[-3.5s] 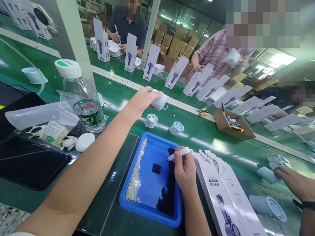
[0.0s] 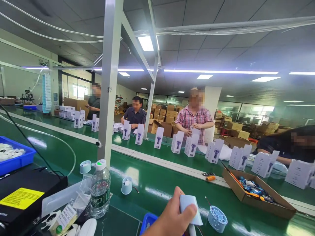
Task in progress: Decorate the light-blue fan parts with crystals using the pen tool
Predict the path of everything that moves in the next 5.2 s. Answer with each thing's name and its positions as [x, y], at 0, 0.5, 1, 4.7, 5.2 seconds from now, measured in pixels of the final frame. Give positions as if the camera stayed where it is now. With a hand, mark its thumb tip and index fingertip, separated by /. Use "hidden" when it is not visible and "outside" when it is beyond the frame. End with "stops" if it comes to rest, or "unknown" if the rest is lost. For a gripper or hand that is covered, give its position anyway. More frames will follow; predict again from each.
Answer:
white pen tool: hidden [205, 234] outside outside hidden
light-blue fan part: [190, 209] [202, 215] [214, 222] stops
light-blue fan part: [150, 198] [150, 198] [183, 185] [187, 200] [189, 215]
left hand: [195, 204]/[186, 204] [177, 217]/[178, 198] [180, 178]/[177, 183] [186, 193]/[180, 194] [188, 191]/[178, 207]

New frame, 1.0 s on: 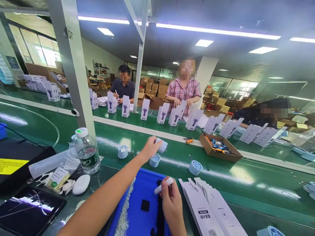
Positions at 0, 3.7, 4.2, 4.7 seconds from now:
white pen tool: [163, 186] [174, 181] hidden hidden
light-blue fan part: [161, 145] [161, 155] [160, 164] [144, 143]
left hand: [161, 141]/[158, 145] [164, 151]/[159, 152] [165, 149]/[156, 161] [151, 150]/[146, 142]
right hand: [165, 181]/[163, 183] [175, 181]/[173, 177] unknown

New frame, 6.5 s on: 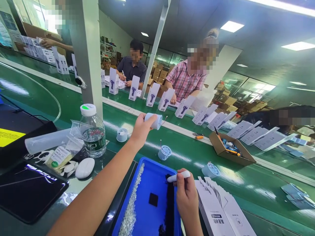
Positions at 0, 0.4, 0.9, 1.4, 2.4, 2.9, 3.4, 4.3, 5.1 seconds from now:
white pen tool: [178, 176] [177, 176] [173, 179] [190, 176] hidden hidden [182, 171] [175, 178] [162, 177]
light-blue fan part: [154, 121] [152, 123] [157, 122] [208, 142] hidden hidden [217, 146] [166, 152] [166, 154]
light-blue fan part: [122, 135] [122, 135] [122, 135] [122, 135] [122, 135] [122, 135] [122, 135] [122, 135] [141, 144]
left hand: [156, 115]/[150, 118] [156, 115]/[152, 119] [160, 119]/[155, 121] [176, 138]/[169, 141] [192, 146]/[181, 158] [186, 146]/[176, 156] [173, 151]/[168, 138] [151, 151]/[161, 150] [138, 147]/[138, 139]
right hand: [180, 173]/[176, 174] [178, 173]/[175, 175] [173, 178]/[171, 177] [193, 178]/[191, 174] unknown

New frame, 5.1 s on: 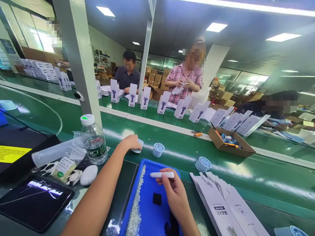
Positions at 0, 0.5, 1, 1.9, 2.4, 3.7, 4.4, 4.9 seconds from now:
white pen tool: [162, 175] [158, 174] [181, 176] [175, 176] [171, 182] [177, 186] [188, 171] [179, 171]
light-blue fan part: [138, 146] [136, 130] [143, 127] [152, 133] [150, 136] [150, 140] [177, 149] [186, 151]
left hand: [138, 150]/[138, 142] [143, 135]/[137, 127] [150, 129]/[142, 121] [158, 130]/[154, 125] [160, 134]/[156, 129] [159, 132]/[157, 134] [177, 142]/[172, 145] [182, 140]/[174, 146]
right hand: [164, 173]/[161, 172] [161, 174]/[158, 172] [180, 171]/[179, 177] [175, 172]/[173, 176] [171, 178]/[168, 183] [176, 184]/[172, 180] [189, 174]/[186, 167] [179, 173]/[172, 173]

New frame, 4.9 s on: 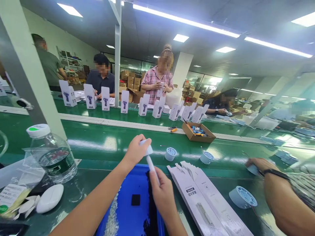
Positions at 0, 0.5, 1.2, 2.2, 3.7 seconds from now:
white pen tool: [152, 168] [152, 170] [159, 166] [136, 176] [147, 178]
light-blue fan part: [146, 147] [156, 153] [138, 150] [140, 155] [140, 155]
left hand: [152, 139]/[146, 146] [149, 137]/[143, 147] [137, 154]/[140, 142] [114, 143]/[111, 142] [112, 142]/[109, 142]
right hand: [151, 170]/[147, 172] [154, 171]/[143, 171] [160, 166]/[158, 162] [137, 175]/[136, 174] [145, 174]/[146, 179]

